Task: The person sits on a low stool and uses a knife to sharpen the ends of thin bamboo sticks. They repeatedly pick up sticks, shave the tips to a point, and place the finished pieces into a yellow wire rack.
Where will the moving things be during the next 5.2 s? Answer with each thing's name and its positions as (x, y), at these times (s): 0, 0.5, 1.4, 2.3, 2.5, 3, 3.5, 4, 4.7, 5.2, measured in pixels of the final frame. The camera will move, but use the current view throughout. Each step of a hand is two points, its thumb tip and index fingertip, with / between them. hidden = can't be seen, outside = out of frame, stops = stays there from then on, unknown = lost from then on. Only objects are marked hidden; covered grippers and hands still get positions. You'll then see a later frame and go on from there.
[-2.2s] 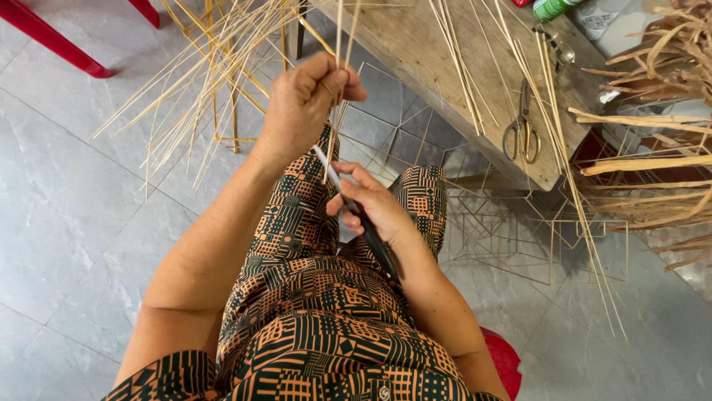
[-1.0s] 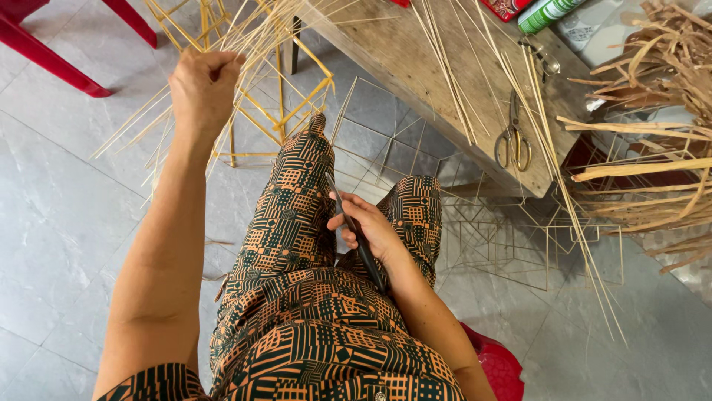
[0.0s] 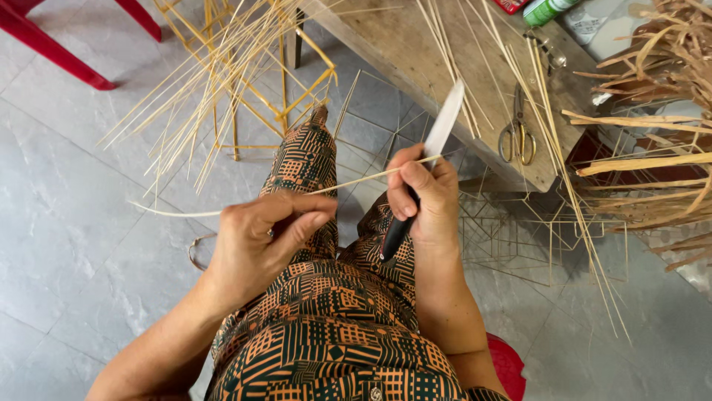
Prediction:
black-handled knife: (419, 176) (423, 193) (403, 213) (401, 213) (399, 211) (394, 206) (395, 206) (394, 207) (361, 229) (377, 206)
thin bamboo stick: (291, 197) (321, 237) (302, 248) (297, 246) (297, 246) (286, 259) (291, 249) (296, 226) (307, 185) (411, 125)
left hand: (320, 221)/(326, 203) (381, 184)/(393, 139) (379, 178)/(391, 145) (367, 178)/(391, 147) (369, 180)/(390, 145) (374, 176)/(383, 143) (371, 168)/(376, 149) (363, 171)/(365, 168) (397, 105)/(387, 109) (372, 148)/(377, 119)
right hand: (414, 166)/(403, 171) (448, 177)/(411, 137) (423, 197)/(405, 151) (419, 198)/(403, 153) (417, 195)/(404, 151) (411, 186)/(398, 144) (409, 178)/(385, 145) (408, 179)/(390, 149) (350, 189)/(333, 171) (370, 168)/(354, 151)

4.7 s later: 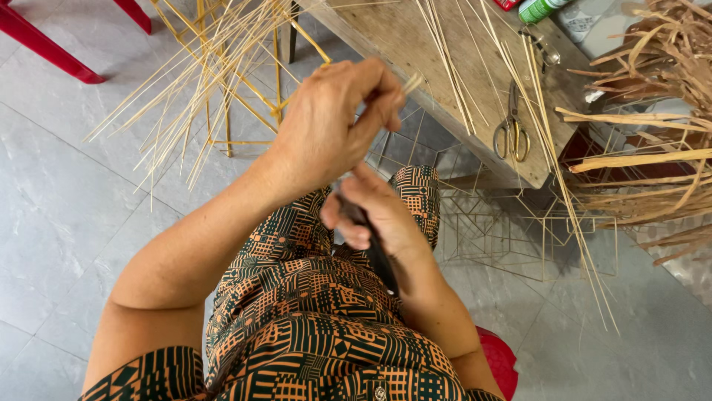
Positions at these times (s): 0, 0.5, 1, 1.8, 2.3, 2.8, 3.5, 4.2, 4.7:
black-handled knife: (360, 223) (376, 200) (332, 220) (362, 204) (353, 206) (363, 209) (309, 163) (397, 208) (492, 158)
thin bamboo stick: (306, 178) (411, 117) (392, 78) (388, 91) (387, 62) (321, 55) (208, 90) (287, 95) (287, 95)
split bamboo strip: hidden hidden hidden hidden hidden (353, 73) (209, 147) (352, 94) (465, 69)
left hand: (400, 96)/(389, 100) (372, 140)/(377, 111) (416, 43)/(410, 52) (384, 95)/(384, 100) (391, 65)/(387, 64) (323, 51)/(329, 47) (219, 117)/(228, 106) (374, 162)/(375, 147) (355, 172)/(359, 168)
right hand: (349, 182)/(332, 164) (369, 161)/(353, 144) (320, 188)/(308, 181) (354, 162)/(339, 148) (345, 173)/(330, 160) (357, 180)/(344, 166) (302, 120)/(290, 111) (381, 172)/(380, 170) (485, 145)/(490, 147)

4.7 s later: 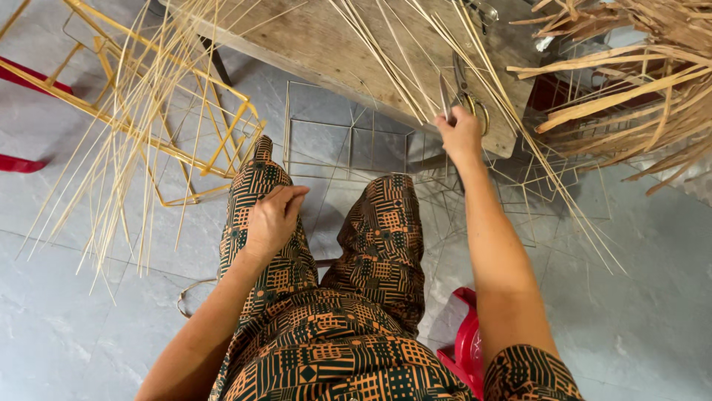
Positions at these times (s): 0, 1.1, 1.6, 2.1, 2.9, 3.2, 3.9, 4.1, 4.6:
black-handled knife: (451, 128) hidden hidden hidden (452, 124) (455, 136) (476, 180) (480, 186) (367, 202)
thin bamboo stick: hidden hidden hidden hidden (396, 89) (402, 80) (409, 75) (422, 58) (241, 200)
left hand: (302, 193)/(306, 187) (323, 197)/(327, 192) (348, 209)/(353, 205) (353, 209)/(359, 205) (314, 205)/(320, 198) (295, 201)/(301, 193) (225, 160)/(225, 148) (239, 166)/(241, 153) (350, 270)/(364, 240)
right hand: (439, 116)/(445, 117) (421, 117)/(431, 119) unknown

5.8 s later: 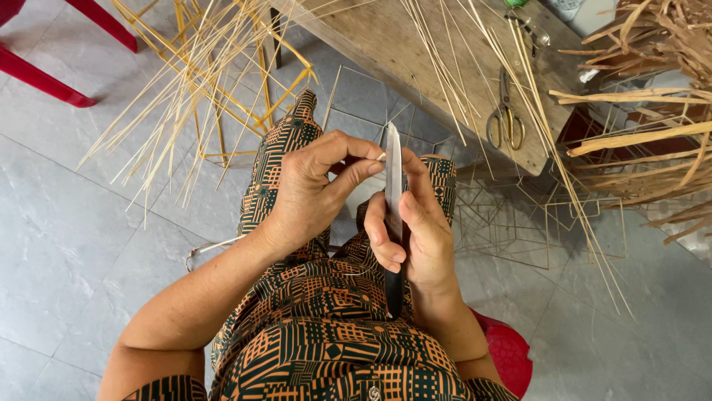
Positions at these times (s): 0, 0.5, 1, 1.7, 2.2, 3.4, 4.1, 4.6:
black-handled knife: (394, 219) (395, 219) (394, 218) (408, 212) (400, 213) (407, 207) (396, 197) (388, 214)
thin bamboo stick: (291, 217) (294, 214) (288, 207) (303, 208) (306, 194) (471, 106) (469, 87) (448, 66)
left hand: (377, 166)/(378, 156) (383, 165)/(376, 159) (383, 163)/(381, 155) (376, 171)/(380, 158) (378, 168)/(379, 156) (362, 173)/(370, 169) (367, 144)/(366, 100) (420, 94)/(418, 91)
right hand: (412, 192)/(394, 148) (413, 194)/(395, 152) (406, 199)/(395, 156) (426, 188)/(407, 151) (418, 184)/(401, 149) (421, 176)/(405, 153) (404, 161)/(389, 141) (380, 161)/(366, 140)

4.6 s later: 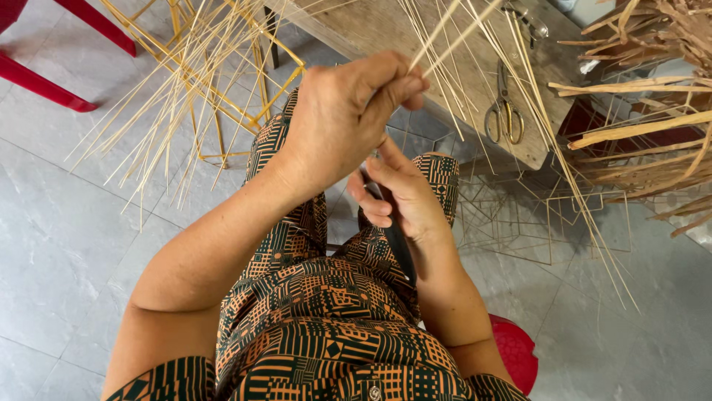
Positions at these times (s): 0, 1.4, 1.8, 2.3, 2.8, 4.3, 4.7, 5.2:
black-handled knife: (385, 209) (398, 178) (395, 179) (386, 183) (390, 185) (449, 206) (448, 211) (397, 207)
thin bamboo stick: (439, 58) (440, 60) (461, 69) (504, 78) (474, 66) (463, 108) (457, 100) (369, 80)
split bamboo strip: hidden (380, 45) (400, 53) (455, 56) (464, 55) (402, 38) (410, 23) hidden
left hand: (411, 86)/(410, 84) (371, 144)/(375, 138) (376, 147)/(375, 143) (392, 126)/(391, 117) (408, 115)/(409, 110) (415, 103)/(409, 93) (447, 65)/(432, 57) outside
right hand: (375, 156)/(361, 135) (404, 143)/(390, 134) (403, 143)/(389, 136) (389, 142)/(379, 136) (386, 150)/(382, 147) (454, 189)/(448, 178) (455, 196)/(447, 181) (383, 186)/(379, 180)

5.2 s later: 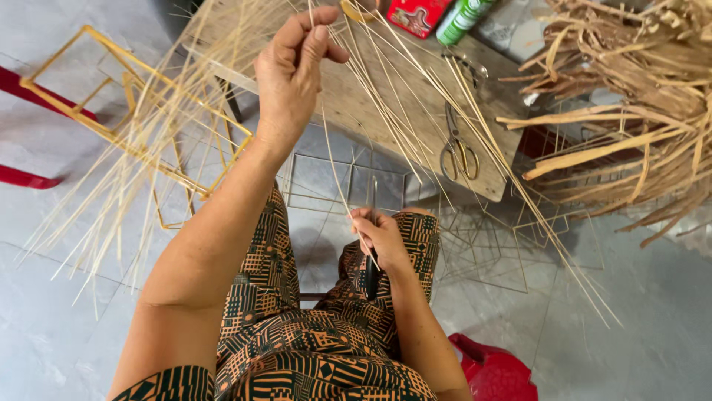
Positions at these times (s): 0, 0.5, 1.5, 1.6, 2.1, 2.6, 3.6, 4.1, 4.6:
black-handled knife: (373, 239) (387, 223) (405, 230) (400, 227) (433, 252) (411, 257) (399, 253) stops
thin bamboo stick: (327, 128) (308, 122) (390, 155) (367, 157) (313, 265) (305, 268) stops
left hand: (324, 28)/(337, 15) (311, 76)/(311, 56) (385, 296)/(407, 287) (388, 294)/(415, 287) (399, 218)/(418, 192) (388, 214)/(401, 186) (374, 210)/(390, 178) (375, 206)/(387, 175) (379, 203)/(385, 175)
right hand: (356, 220)/(353, 215) (376, 201)/(368, 190) (389, 209)/(384, 214) (385, 207)/(377, 215) (457, 232)/(447, 184) (430, 235)/(417, 188) (413, 233)/(405, 186) stops

